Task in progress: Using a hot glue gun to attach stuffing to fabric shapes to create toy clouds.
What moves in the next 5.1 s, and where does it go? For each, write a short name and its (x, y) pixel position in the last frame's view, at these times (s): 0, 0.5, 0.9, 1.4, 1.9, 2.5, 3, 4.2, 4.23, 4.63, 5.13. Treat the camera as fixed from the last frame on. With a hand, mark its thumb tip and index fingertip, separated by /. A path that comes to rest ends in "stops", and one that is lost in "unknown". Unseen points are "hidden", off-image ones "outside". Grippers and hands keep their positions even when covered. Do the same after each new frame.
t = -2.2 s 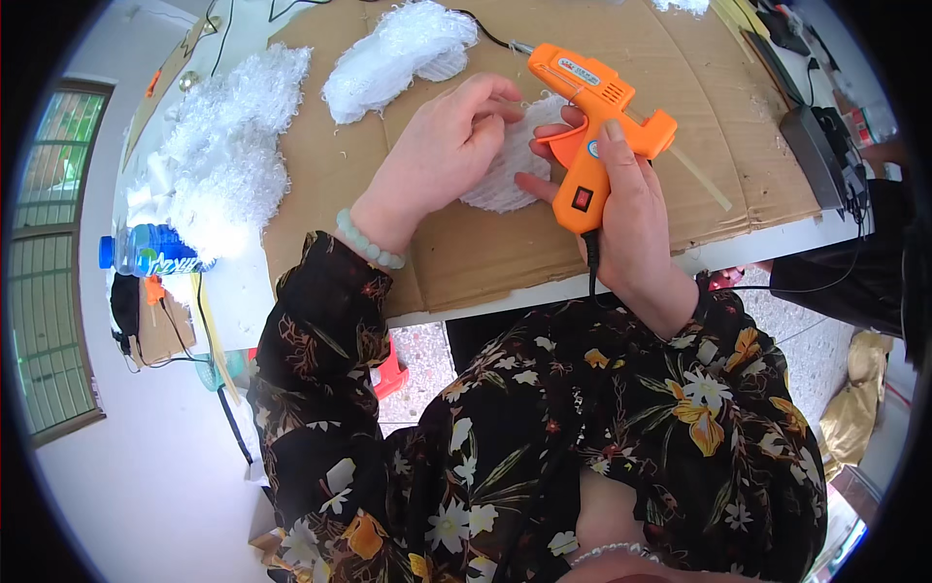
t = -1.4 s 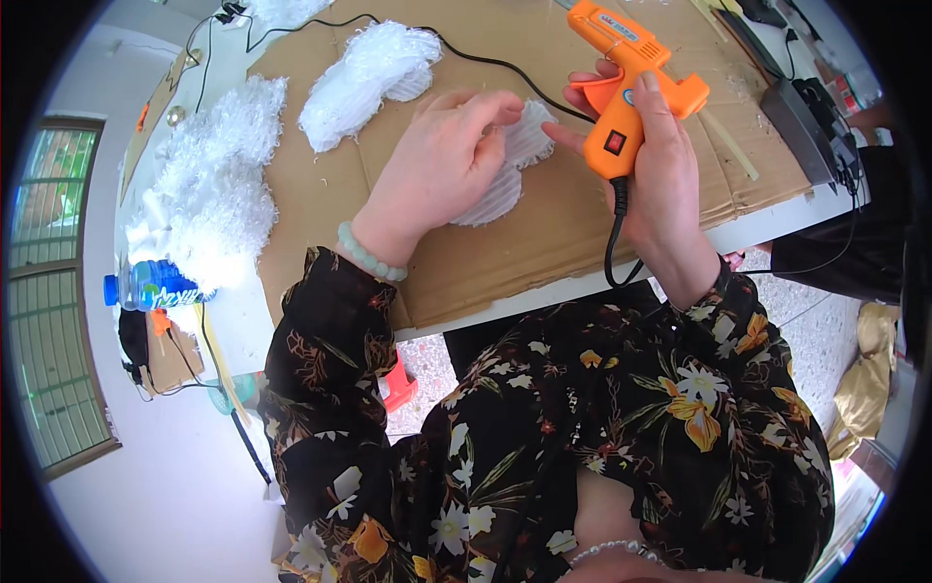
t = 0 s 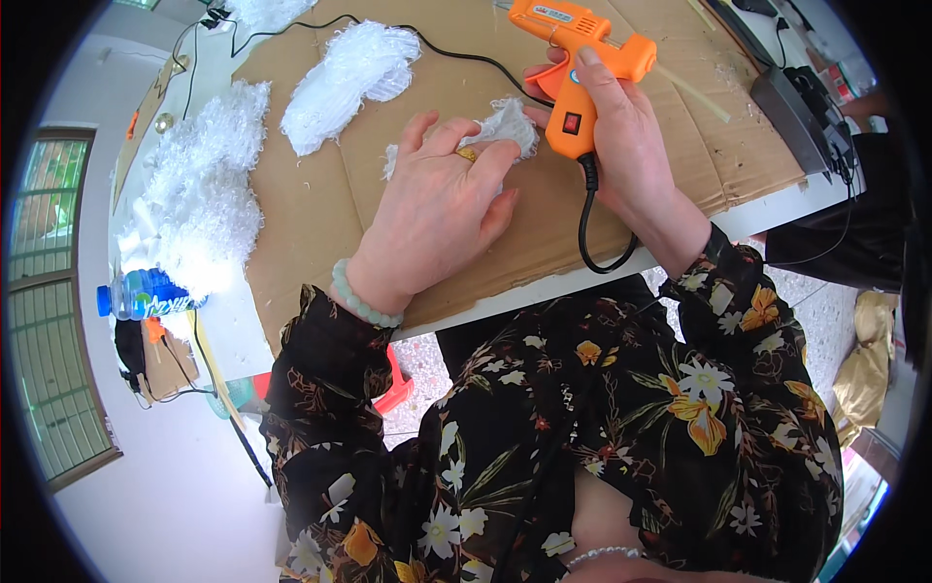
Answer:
orange hot glue gun: (585, 50) (581, 39) (544, 36) (609, 44) (625, 62) (539, 45) (511, 41) (556, 46) (555, 49) (525, 69) (538, 69)
white frayed fabric cloud shape: (481, 140) (477, 137) (479, 136) (492, 150) (475, 130) (446, 139) (450, 127) (458, 187) (458, 187) (458, 180) (460, 173)
left hand: (501, 191)/(510, 154) (498, 187)/(505, 152) (495, 182)/(502, 154) (507, 175)/(507, 138) (487, 147)/(482, 144) (466, 139)/(444, 94) (473, 133)/(455, 87) (456, 265)/(450, 241) (463, 264)/(458, 238) (494, 236)/(481, 209) (491, 220)/(500, 199)
right hand: (590, 50)/(550, 48) (585, 39)/(546, 35) (541, 45)/(512, 51) (621, 45)/(575, 36) (643, 72)/(587, 66) (534, 57)/(505, 66) (504, 50)/(481, 58) (578, 47)/(526, 54) (576, 51)/(525, 58) (548, 78)/(504, 90) (555, 75)/(509, 85)

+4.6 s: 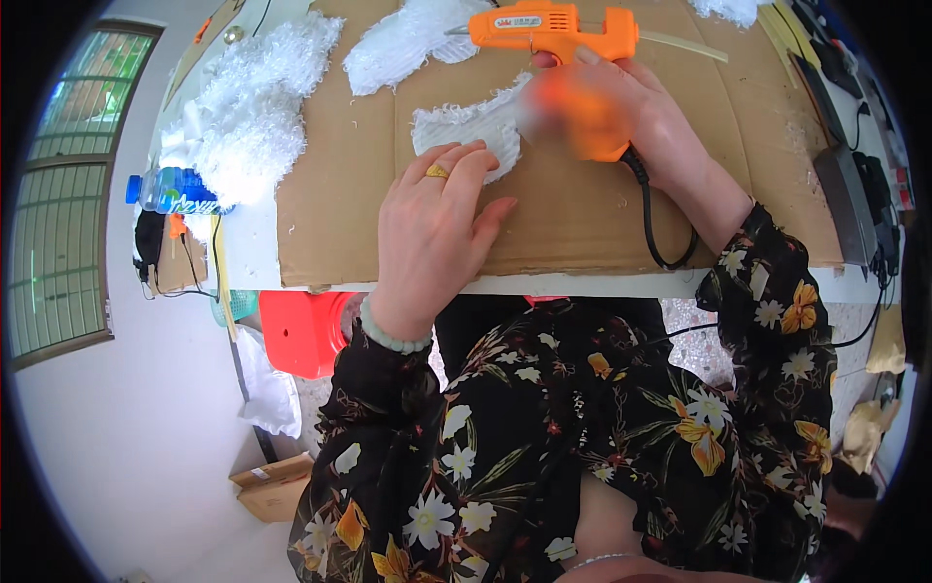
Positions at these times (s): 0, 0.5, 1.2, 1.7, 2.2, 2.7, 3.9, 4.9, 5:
orange hot glue gun: (565, 41) (578, 42) (532, 65) (572, 49) (541, 66) (536, 55) (578, 43) (619, 123) (616, 125)
white frayed fabric cloud shape: (472, 131) (476, 126) (471, 153) (492, 141) (476, 130) (478, 134) (486, 141) (480, 167) (478, 168)
left hand: (494, 199)/(488, 165) (495, 183)/(510, 161) (463, 213)/(473, 192) (470, 163)/(468, 157) (465, 159)/(462, 155) (468, 170)/(464, 166) (483, 176)/(468, 161) (477, 241)/(487, 221) (476, 243)/(485, 221)
right hand: (585, 52)/(540, 60) (593, 49)/(546, 55) (545, 63)/(505, 76) (583, 50)/(534, 53) (558, 76)/(511, 82) (553, 64)/(512, 72) (596, 43)/(546, 50) (652, 135)/(625, 116) (645, 136)/(624, 119)

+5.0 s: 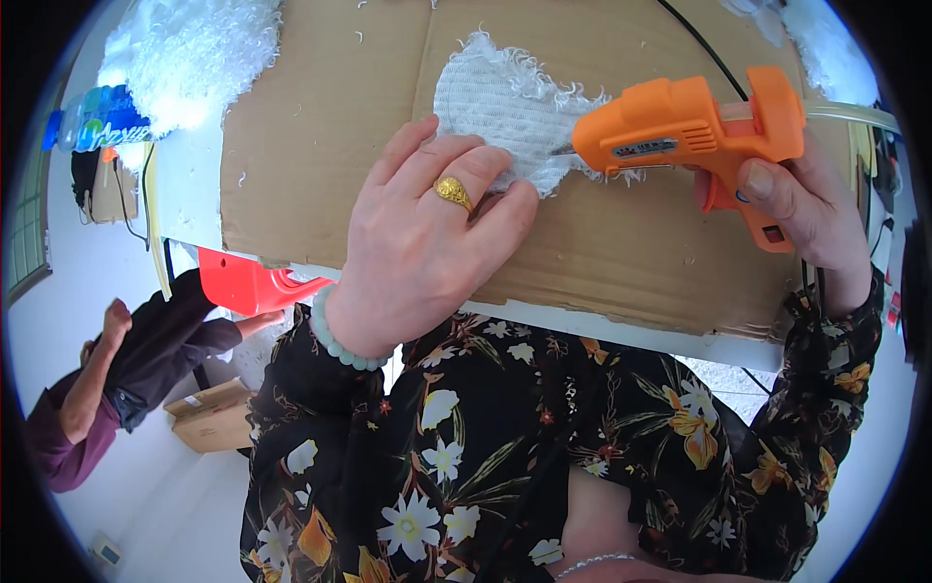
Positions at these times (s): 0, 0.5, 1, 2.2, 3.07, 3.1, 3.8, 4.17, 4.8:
orange hot glue gun: (700, 133) (673, 137) (688, 137) (709, 79) (703, 47) (704, 46) (705, 55) (707, 56) (677, 102)
white frayed fabric cloud shape: (514, 117) (509, 111) (507, 113) (495, 113) (497, 75) (501, 70) (476, 75) (476, 75) (466, 95)
left hand: (491, 207)/(511, 186) (488, 209)/(512, 186) (488, 212)/(511, 189) (453, 186)/(455, 175) (474, 101)/(458, 98) (476, 96)/(460, 93) (446, 29)/outside (338, 96)/(342, 69) (416, 165)/(429, 142)
right hand: (745, 177)/(697, 121) (718, 183)/(673, 125) (720, 189)/(687, 104) (738, 108)/(704, 81) (729, 54)/(667, 60) (727, 53)/(667, 60) (736, 61)/(669, 61) (741, 67)/(673, 70) (733, 135)/(649, 105)

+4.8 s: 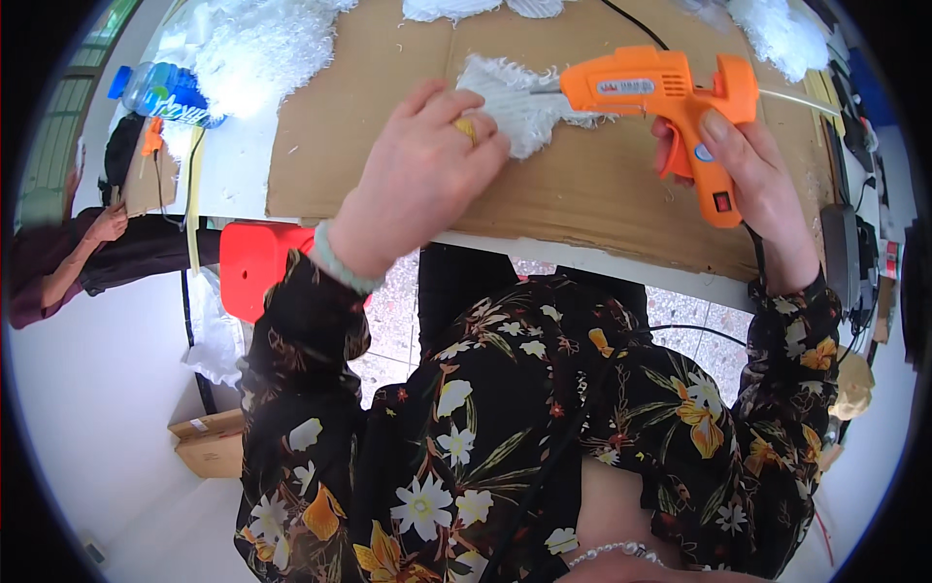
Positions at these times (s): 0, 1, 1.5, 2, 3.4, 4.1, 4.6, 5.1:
orange hot glue gun: (676, 99) (655, 163) (628, 161) (635, 169) (698, 100) (710, 117) (739, 116) (729, 103)
white frayed fabric cloud shape: (520, 106) (519, 132) (514, 127) (516, 131) (517, 113) (538, 107) (523, 94) (493, 99)
left hand: (479, 159)/(491, 140) (506, 202)/(513, 187) (483, 182)/(501, 164) (455, 158)/(475, 143) (516, 189)/(520, 166) (501, 154)/(515, 129) (519, 142)/(509, 93) (445, 73)/(429, 52)
right hand: (715, 113)/(659, 107) (684, 213)/(662, 158) (656, 207)/(630, 147) (659, 219)/(643, 166) (742, 122)/(680, 106) (753, 136)/(684, 138) (785, 147)/(702, 135) (772, 131)/(687, 117)

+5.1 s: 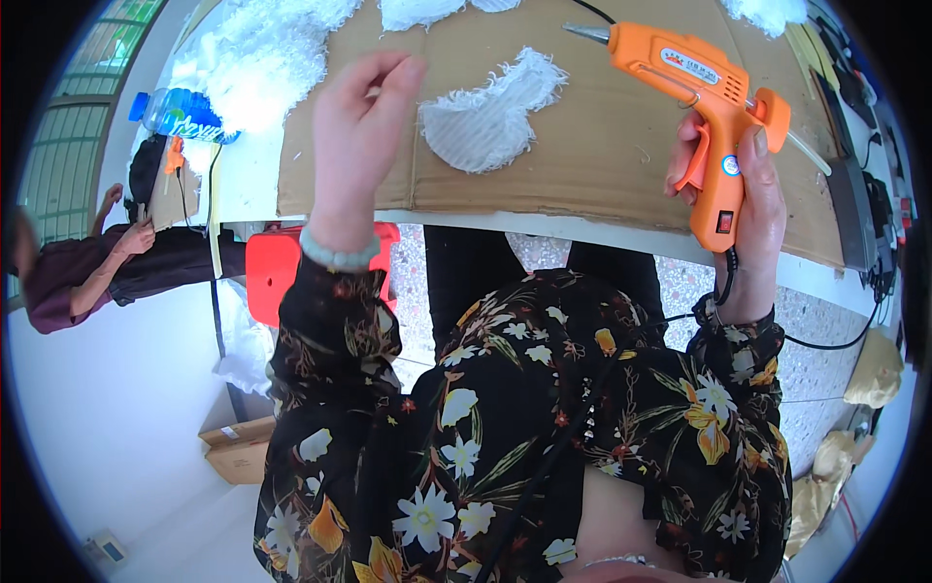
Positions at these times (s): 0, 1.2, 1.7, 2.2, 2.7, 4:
orange hot glue gun: (717, 99) (648, 134) (655, 131) (654, 122) (626, 125) (543, 126)
white frayed fabric cloud shape: (488, 117) (510, 110) (507, 110) (514, 110) (504, 111) (507, 107)
left hand: (439, 95)/(422, 76) (469, 152)/(475, 141) (501, 160)/(477, 122) (487, 113)/(477, 92) (429, 114)/(427, 86) (443, 111)/(451, 79)
right hand: (764, 125)/(677, 118) (667, 168)/(636, 136) (681, 168)/(641, 133) (685, 155)/(642, 123) (657, 154)/(621, 123) (558, 168)/(580, 148)

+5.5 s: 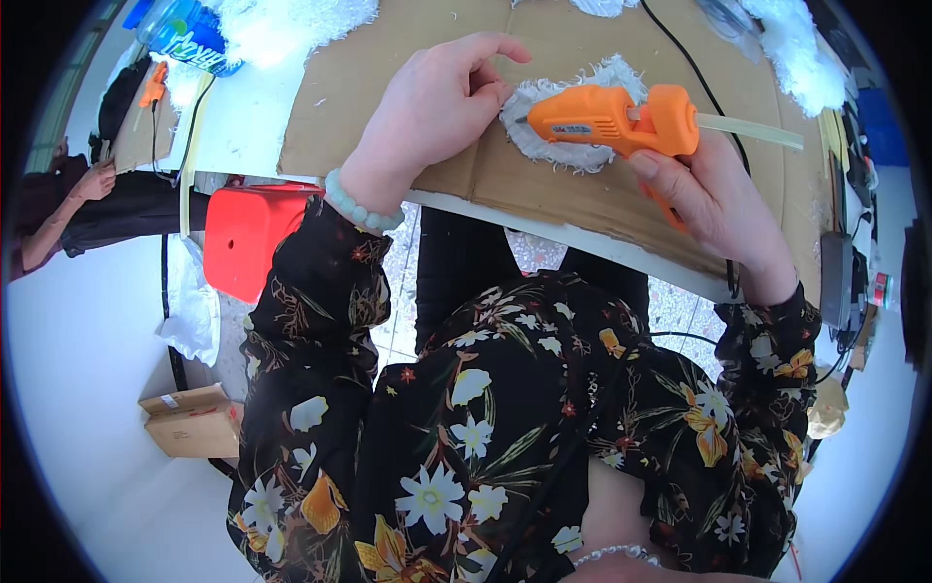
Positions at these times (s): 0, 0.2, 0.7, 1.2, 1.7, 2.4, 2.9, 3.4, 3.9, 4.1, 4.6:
orange hot glue gun: (619, 122) (623, 132) (639, 131) (642, 143) (644, 149) (666, 147) (706, 135) (735, 149) (746, 148) (743, 149) (739, 156)
left hand: (499, 86)/(517, 56) (501, 86)/(518, 57) (499, 87)/(517, 58) (499, 87)/(517, 59) (501, 86)/(517, 59) (472, 92)/(488, 63) (487, 129)/(496, 109) (434, 124)/(459, 96) (523, 197)/(501, 127) (530, 191)/(510, 120) (521, 190)/(498, 116)
right hand: (635, 162)/(633, 143) (637, 173)/(624, 129) (651, 176)/(637, 136) (652, 184)/(639, 142) (657, 191)/(638, 132) (678, 190)/(660, 149) (736, 158)/(691, 120) (768, 188)/(710, 138) (781, 187)/(726, 128) (777, 194)/(719, 131) (771, 202)/(715, 135)

